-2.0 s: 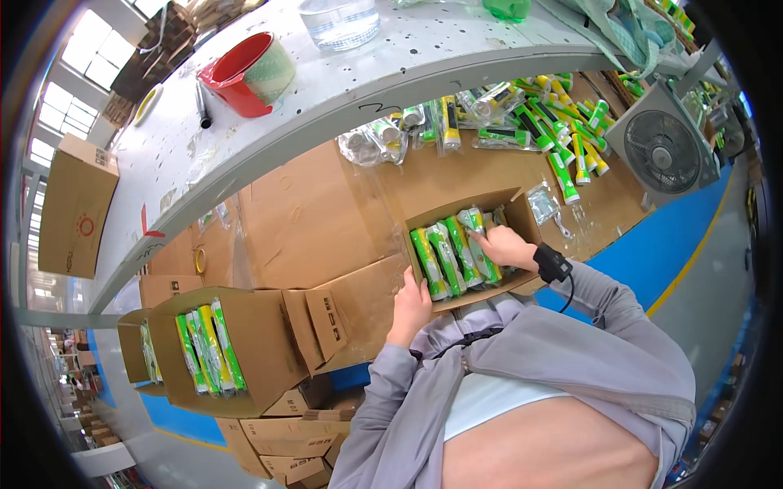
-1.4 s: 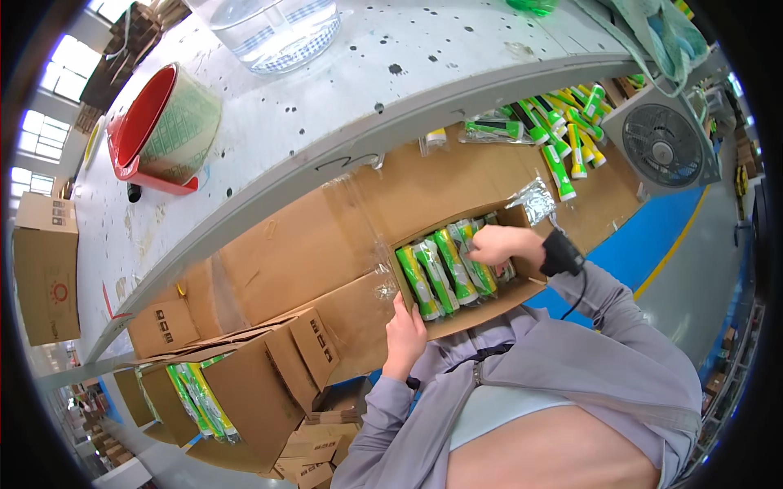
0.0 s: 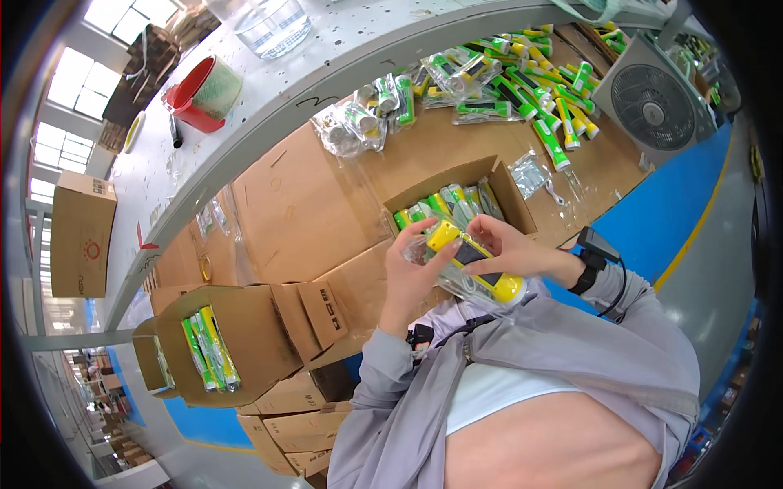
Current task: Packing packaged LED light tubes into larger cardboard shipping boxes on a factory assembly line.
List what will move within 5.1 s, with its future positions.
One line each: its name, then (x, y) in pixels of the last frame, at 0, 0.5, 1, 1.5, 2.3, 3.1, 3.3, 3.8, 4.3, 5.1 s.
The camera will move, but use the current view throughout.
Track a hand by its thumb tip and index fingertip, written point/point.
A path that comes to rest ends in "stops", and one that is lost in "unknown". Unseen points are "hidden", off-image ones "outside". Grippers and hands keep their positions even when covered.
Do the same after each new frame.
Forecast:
bagged yellow flashlight: (475, 262) (465, 280) (468, 287) (493, 204) (486, 212) stops
bagged green flashlight: (485, 110) (485, 110) (485, 110) (485, 110) (485, 110) (485, 110) (491, 117) (478, 153) (548, 126) (466, 239)
left hand: (453, 248)/(437, 223) (451, 268)/(437, 238) (451, 281)/(436, 255) (392, 239)/(376, 224) (413, 256)/(401, 242) (400, 267)/(395, 256) (399, 271)/(391, 261) (398, 268)/(392, 259) (398, 257)/(394, 247) (472, 264)/(456, 232)
right hand: (469, 274)/(465, 239) (453, 298)/(463, 261) (458, 307)/(459, 287) (490, 213)/(498, 193) (480, 210)/(483, 206) (536, 135)/(539, 129) (494, 128)/(493, 108) (476, 160)/(498, 150) (544, 141)/(537, 123) (465, 249)/(457, 244)

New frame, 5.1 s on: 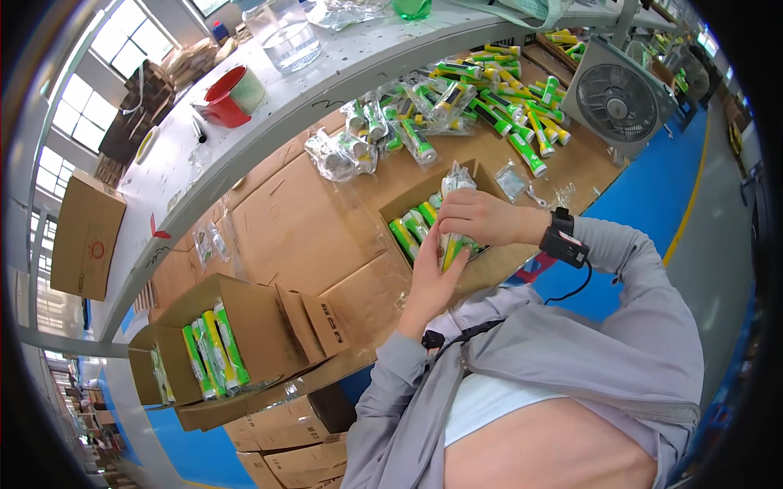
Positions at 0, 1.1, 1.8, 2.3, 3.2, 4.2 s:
bagged green flashlight: (455, 220) (416, 224) (456, 221) (462, 223) (467, 222) (474, 220)
left hand: (464, 250)/(447, 225) (419, 212)/(422, 206) (466, 210)/(455, 217) (466, 215)/(444, 225) (477, 230)/(466, 235) (465, 224)/(461, 235)
right hand: (456, 234)/(447, 230) (503, 216)/(505, 199) (496, 225)/(492, 210) (519, 249)/(508, 248) (518, 262)/(497, 244) (522, 238)/(515, 232)

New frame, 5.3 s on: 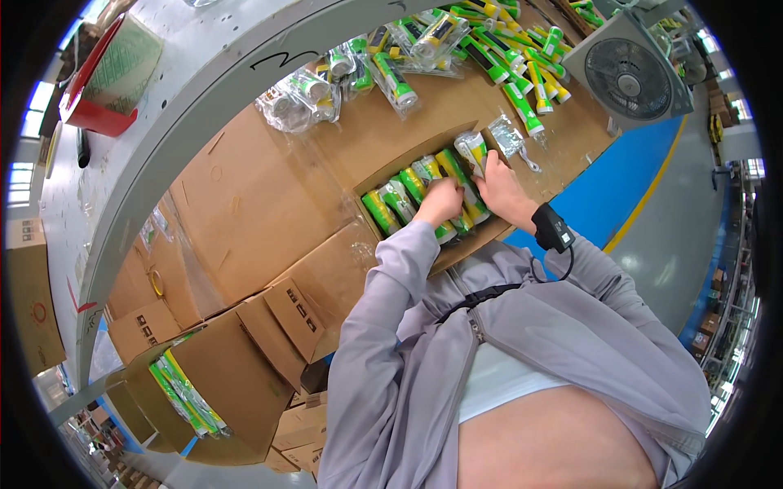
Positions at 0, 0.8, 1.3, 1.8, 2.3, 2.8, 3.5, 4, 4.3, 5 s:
cardboard box filled with flashlights: (434, 198) (434, 198) (434, 198) (435, 205) (364, 184) (211, 269) (160, 299) stops
bagged green flashlight: (480, 165) (475, 175) (467, 177) (474, 181) (474, 181) (474, 181) hidden hidden hidden hidden
left hand: (462, 189)/(458, 197) (460, 189)/(456, 200) (450, 198)/(447, 200) (415, 264)/(400, 261) (325, 248)/(321, 244) (378, 327)/(368, 316) (359, 396)/(360, 391) outside outside unknown
right hand: (476, 177)/(487, 161) (475, 189)/(477, 187) (469, 194)/(465, 189) (493, 203)/(482, 191) (429, 176)/(417, 178) (225, 245)/(239, 210) (246, 251)/(246, 256) unknown

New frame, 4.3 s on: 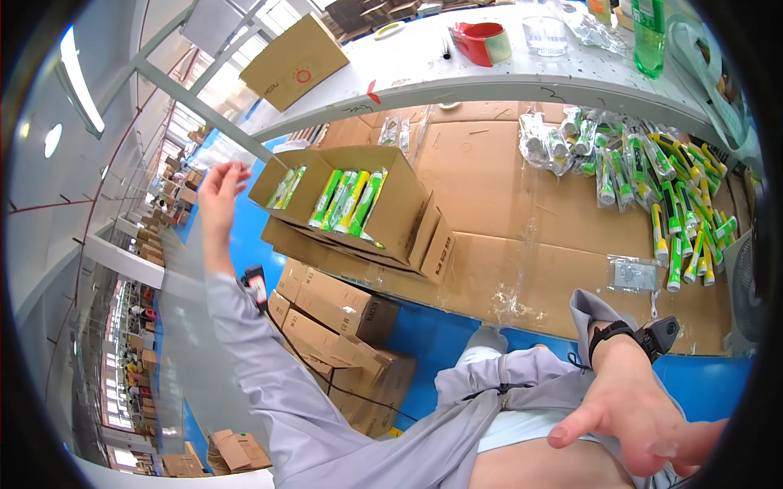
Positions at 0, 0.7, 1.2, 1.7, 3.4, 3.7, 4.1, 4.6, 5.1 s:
HEPU cardboard box with red logo: (294, 62) (294, 62) (294, 62) (294, 62) (546, 204) (575, 284) (553, 283) (583, 295) (624, 285)
left hand: (233, 164)/(240, 162) (219, 114)/(221, 111) (348, 251)/(335, 256) (332, 235)/(330, 228) (469, 273)/(450, 286) (523, 299)/(514, 293) (510, 273)/(506, 264) (533, 292)/(529, 287) (574, 292)/(570, 283)

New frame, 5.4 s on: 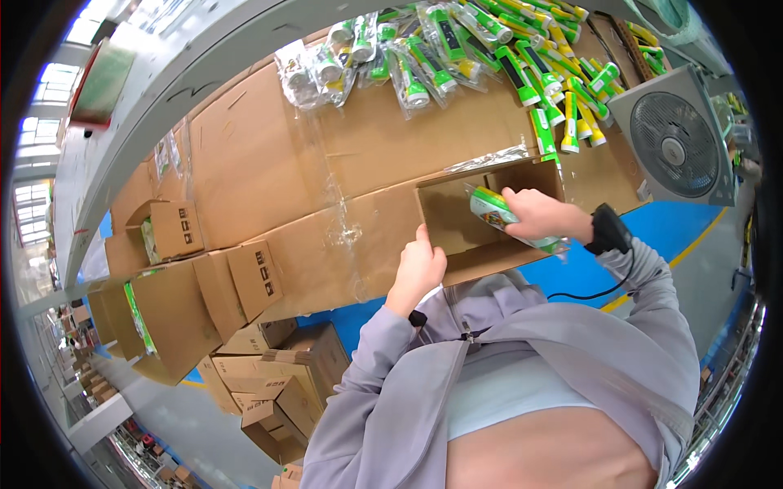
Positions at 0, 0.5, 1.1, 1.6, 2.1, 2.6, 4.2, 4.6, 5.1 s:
HEPU cardboard box with red logo: (489, 220) (463, 235) (459, 230) (460, 240) (490, 239) (492, 224) (371, 250) (355, 261) (371, 222)
bagged flashlight with green-white card: (514, 220) (461, 224) (478, 228) (491, 231) (455, 230) (448, 235) (337, 257) stops
bagged yellow flashlight with HEPU card: hidden hidden hidden hidden (470, 82) (470, 82) (470, 82) (465, 82) (498, 99)
left hand: (433, 248)/(419, 225) (435, 249)/(425, 230) (455, 236)/(444, 225) (461, 234)/(452, 224) (442, 245)/(435, 231) (432, 247)/(429, 231) (326, 295)/(328, 288) (312, 308)/(313, 305) (332, 279)/(333, 278)
right hand: (511, 228)/(513, 205) (453, 220)/(452, 216) (476, 221)/(476, 183) (470, 189)/(469, 194) (449, 234)/(465, 234) (441, 252)/(458, 251) (476, 111)/(467, 95) (470, 109)/(475, 77) (501, 88)/(487, 99)

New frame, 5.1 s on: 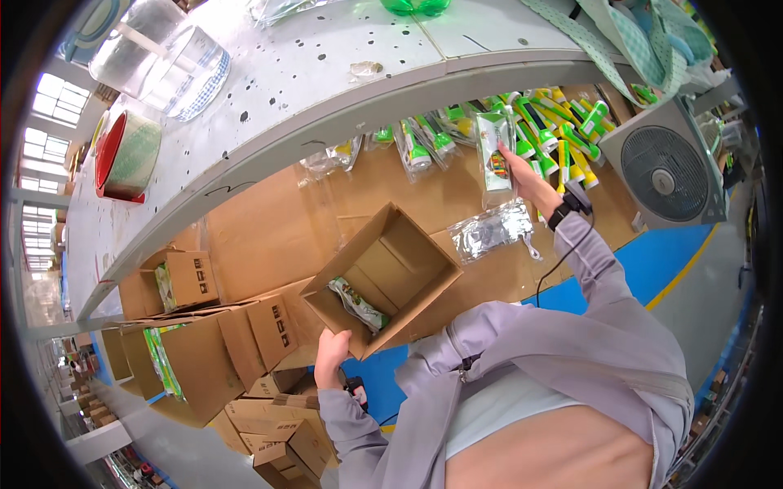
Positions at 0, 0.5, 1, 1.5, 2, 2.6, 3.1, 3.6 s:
HEPU cardboard box with red logo: (382, 280) (388, 298) stops
bagged yellow flashlight with HEPU card: (495, 156) (445, 304) (389, 327) (364, 314) (388, 315) (375, 324) (427, 315) (396, 326)
left hand: (346, 331)/(347, 329) (436, 318)/(418, 276) (386, 334)/(373, 307) (355, 312)/(351, 283) (406, 327)/(401, 299) (375, 309)/(379, 294) (434, 308)/(429, 297) (395, 320)/(389, 298)
right hand: (498, 146)/(485, 157) (489, 351)/(444, 320) (429, 373)/(407, 336) (407, 321)/(432, 278) (429, 303)/(447, 261) (406, 359)/(423, 328) (448, 336)/(438, 313) (413, 345)/(402, 310)

